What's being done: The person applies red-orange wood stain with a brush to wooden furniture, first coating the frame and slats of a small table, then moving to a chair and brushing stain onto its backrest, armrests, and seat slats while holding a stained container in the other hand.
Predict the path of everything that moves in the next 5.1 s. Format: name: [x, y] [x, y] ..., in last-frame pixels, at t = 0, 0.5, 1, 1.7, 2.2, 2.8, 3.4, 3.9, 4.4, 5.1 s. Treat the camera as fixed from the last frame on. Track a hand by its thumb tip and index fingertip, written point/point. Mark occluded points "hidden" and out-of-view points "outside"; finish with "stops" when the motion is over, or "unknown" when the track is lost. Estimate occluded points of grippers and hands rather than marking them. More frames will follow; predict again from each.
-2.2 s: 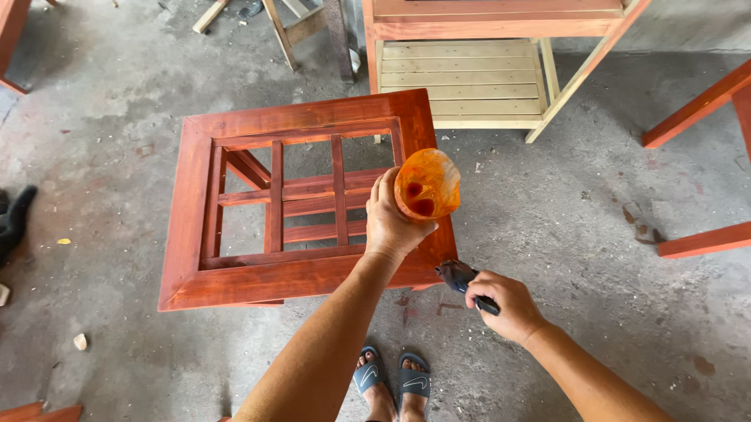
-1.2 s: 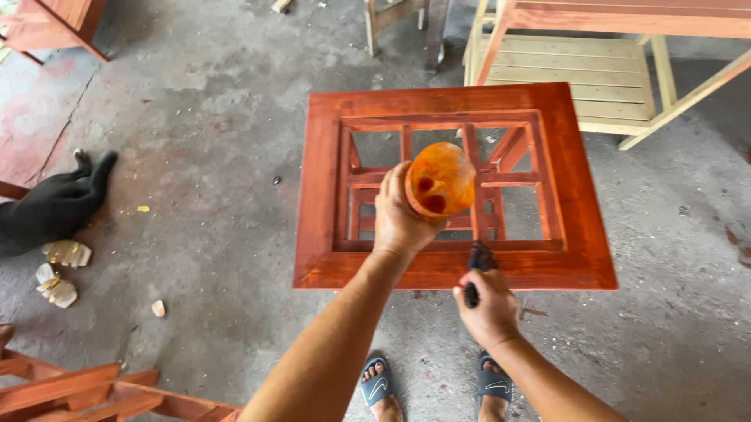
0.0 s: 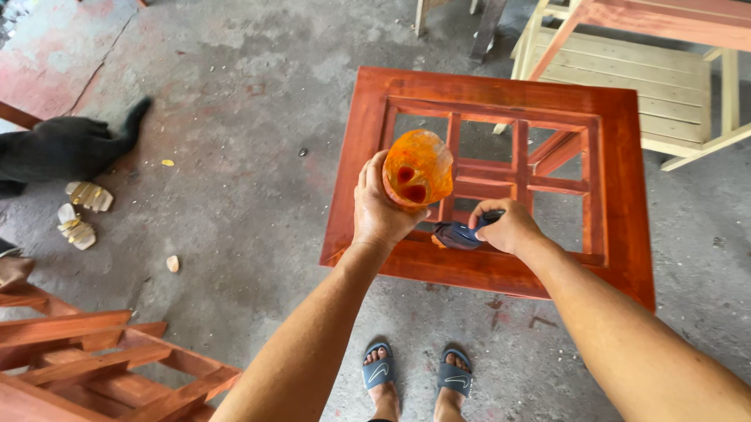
orange-stained plastic container: [418, 169] [497, 173] [471, 164] [362, 154] [381, 149] [374, 149] [405, 156] [494, 176] [521, 180] [407, 156]
dark-handled paintbrush: [467, 231] [606, 249] [559, 241] [394, 226] [384, 228] [395, 223] [416, 251] [574, 287] [667, 315] [408, 274]
left hand: [426, 211]/[385, 152] [502, 216]/[468, 152] [474, 208]/[442, 142] [368, 193]/[334, 133] [384, 189]/[355, 129] [380, 189]/[349, 128] [405, 200]/[380, 136] [487, 218]/[471, 149] [515, 227]/[500, 154] [407, 200]/[381, 136]
right hand: [477, 235]/[472, 228] [614, 255]/[609, 245] [564, 250]/[557, 255] [392, 233]/[385, 233] [385, 238]/[382, 235] [399, 227]/[395, 223] [416, 257]/[420, 254] [577, 291]/[590, 289] [648, 323]/[655, 320] [392, 291]/[398, 288]

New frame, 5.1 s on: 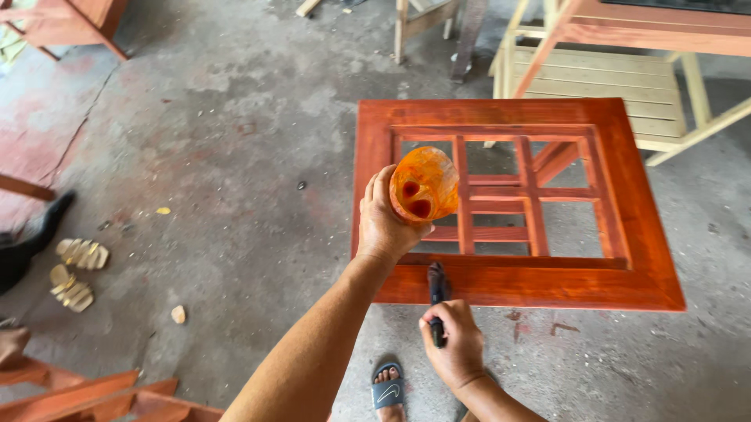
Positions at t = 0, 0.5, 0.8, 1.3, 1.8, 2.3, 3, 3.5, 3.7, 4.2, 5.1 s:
orange-stained plastic container: [425, 185] [346, 166] [339, 141] [334, 112] [338, 108] [351, 122] [355, 131] [341, 142] [337, 136] [345, 118] [446, 94]
dark-handled paintbrush: [438, 301] [384, 276] [387, 211] [391, 116] [396, 133] [397, 224] [392, 264] [392, 264] [392, 196] [410, 121] [600, 135]
left hand: [429, 228]/[397, 169] [359, 202]/[314, 153] [353, 175]/[308, 130] [352, 141]/[302, 106] [357, 136]/[307, 101] [367, 155]/[320, 114] [371, 164]/[325, 124] [359, 171]/[309, 132] [355, 165]/[307, 128] [365, 147]/[315, 111] [461, 125]/[420, 78]
right hand: [423, 321]/[430, 317] [392, 282]/[391, 277] [397, 214]/[395, 210] [393, 121]/[391, 116] [403, 151]/[397, 148] [411, 248]/[402, 246] [401, 305]/[397, 290] [403, 270]/[399, 265] [398, 201]/[396, 196] [416, 117]/[419, 112] [604, 136]/[614, 129]

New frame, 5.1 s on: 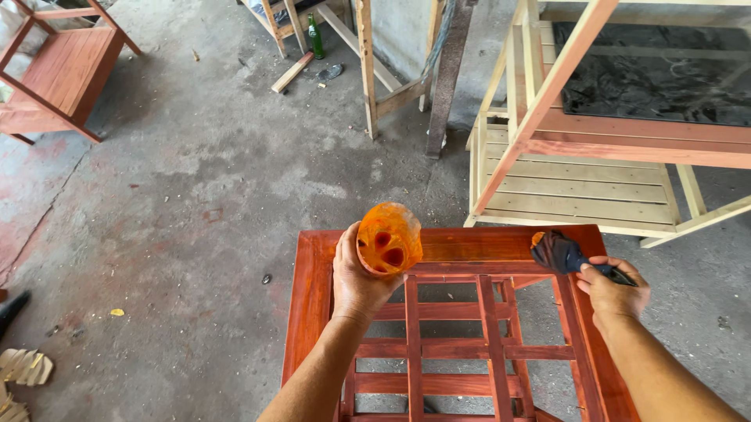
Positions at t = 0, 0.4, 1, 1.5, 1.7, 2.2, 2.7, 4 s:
orange-stained plastic container: [388, 239] [371, 244] [287, 257] [304, 246] [320, 244] [317, 250] [303, 255] [355, 240]
dark-handled paintbrush: [577, 261] [595, 240] [361, 246] [406, 263] [512, 263] [435, 274] [369, 279] [460, 276]
left hand: [407, 274]/[357, 222] [387, 277]/[340, 227] [306, 288]/[254, 244] [326, 273]/[276, 233] [340, 276]/[294, 230] [338, 280]/[290, 236] [327, 281]/[273, 240] [372, 275]/[326, 227]
right hand: [582, 263]/[592, 257] [579, 248]/[588, 244] [352, 268]/[352, 262] [408, 274]/[410, 270] [512, 275]/[518, 269] [434, 293]/[432, 284] [379, 297]/[370, 294] [462, 296]/[455, 293]

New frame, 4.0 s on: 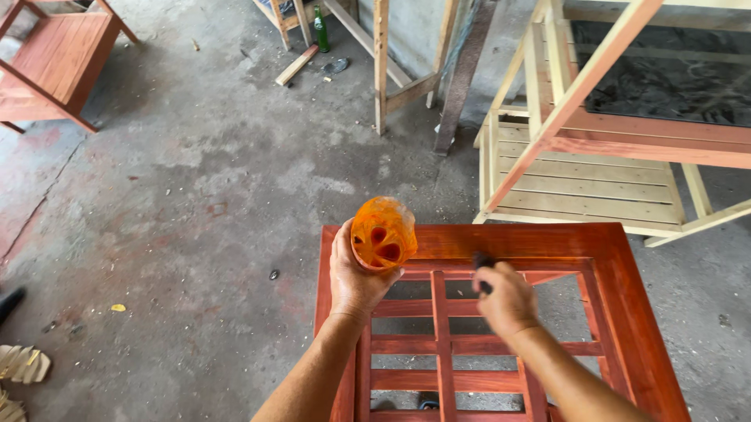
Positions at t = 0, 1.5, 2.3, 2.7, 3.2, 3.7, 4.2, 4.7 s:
orange-stained plastic container: [384, 234] [335, 243] [371, 242] [373, 242] [393, 244] [383, 246] [385, 246] [451, 247]
dark-handled paintbrush: [483, 272] [385, 311] outside outside outside [448, 348] [443, 343] [552, 353]
left hand: [400, 270]/[354, 221] [356, 274]/[301, 231] [388, 279]/[339, 227] [388, 279]/[342, 226] [411, 281]/[362, 228] [404, 285]/[351, 236] [405, 284]/[358, 234] [467, 288]/[420, 227]
right hand: [485, 292]/[479, 289] [388, 317]/[389, 316] outside outside [469, 421]/[466, 415] [451, 347]/[447, 347] [452, 352]/[456, 349] [564, 357]/[570, 353]

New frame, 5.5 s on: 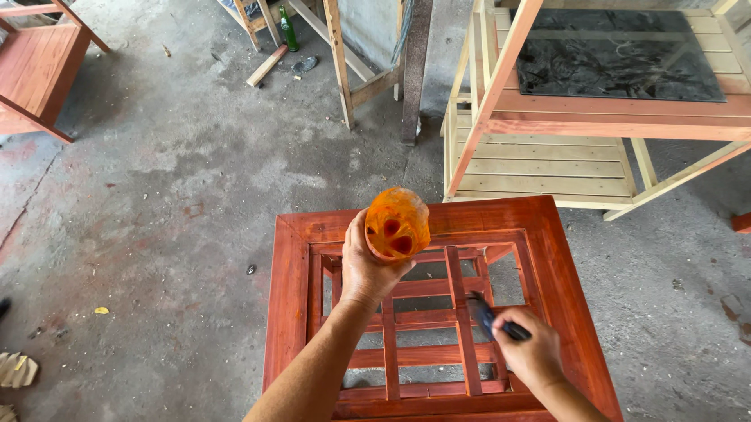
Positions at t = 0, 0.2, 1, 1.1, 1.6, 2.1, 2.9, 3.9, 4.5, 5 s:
orange-stained plastic container: [397, 225] [388, 226] [411, 222] [417, 222] [421, 224] [404, 222] [399, 220] [412, 217] [461, 229] [423, 243]
dark-handled paintbrush: [494, 320] [483, 289] [480, 351] [483, 366] [500, 369] [514, 333] [515, 308] [538, 290] [552, 366] [490, 397]
left hand: [414, 261]/[367, 209] [406, 261]/[358, 211] [427, 260]/[380, 206] [433, 261]/[386, 205] [436, 263]/[390, 208] [422, 263]/[372, 208] [417, 258]/[370, 203] [429, 255]/[382, 201] [471, 273]/[438, 209] [431, 286]/[401, 222]
right hand: [501, 331]/[499, 327] [489, 302]/[488, 299] [498, 380]/[491, 382] [502, 393]/[495, 398] [511, 379]/[508, 373] [534, 355]/[525, 358] [526, 331]/[519, 330] [545, 299]/[540, 298] [555, 377]/[549, 377] [486, 387]/[484, 388]

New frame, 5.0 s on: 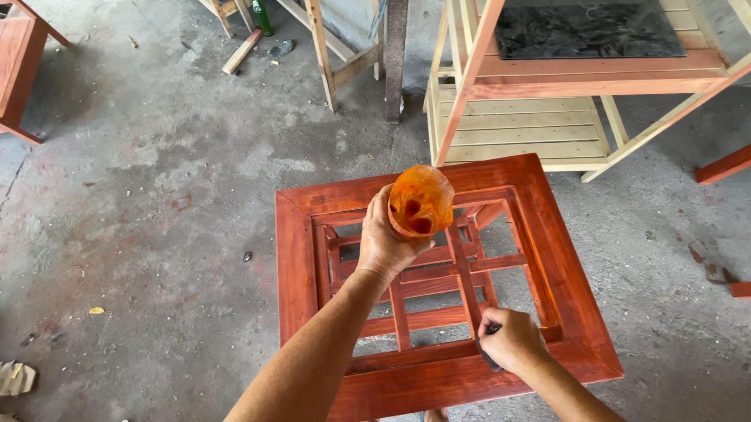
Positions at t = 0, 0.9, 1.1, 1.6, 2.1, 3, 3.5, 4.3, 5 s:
orange-stained plastic container: [421, 202] [363, 206] [354, 203] [341, 207] [336, 206] [307, 210] [306, 212] [312, 207] [336, 196]
dark-handled paintbrush: [490, 342] [456, 231] [459, 251] [401, 251] [372, 269] [348, 247] [361, 252] [383, 259] [385, 277]
left hand: [432, 241]/[400, 184] [380, 241]/[335, 192] [374, 235]/[326, 190] [358, 241]/[311, 194] [355, 243]/[308, 194] [331, 239]/[276, 202] [329, 242]/[276, 202] [335, 239]/[287, 196] [354, 234]/[311, 180]
right hand: [486, 334]/[484, 335] [464, 245]/[459, 244] [460, 245]/[453, 245] [410, 265]/[407, 266] [375, 279]/[372, 281] [357, 261]/[359, 263] [368, 250]/[365, 255] [393, 241]/[389, 239] [391, 278]/[391, 273]

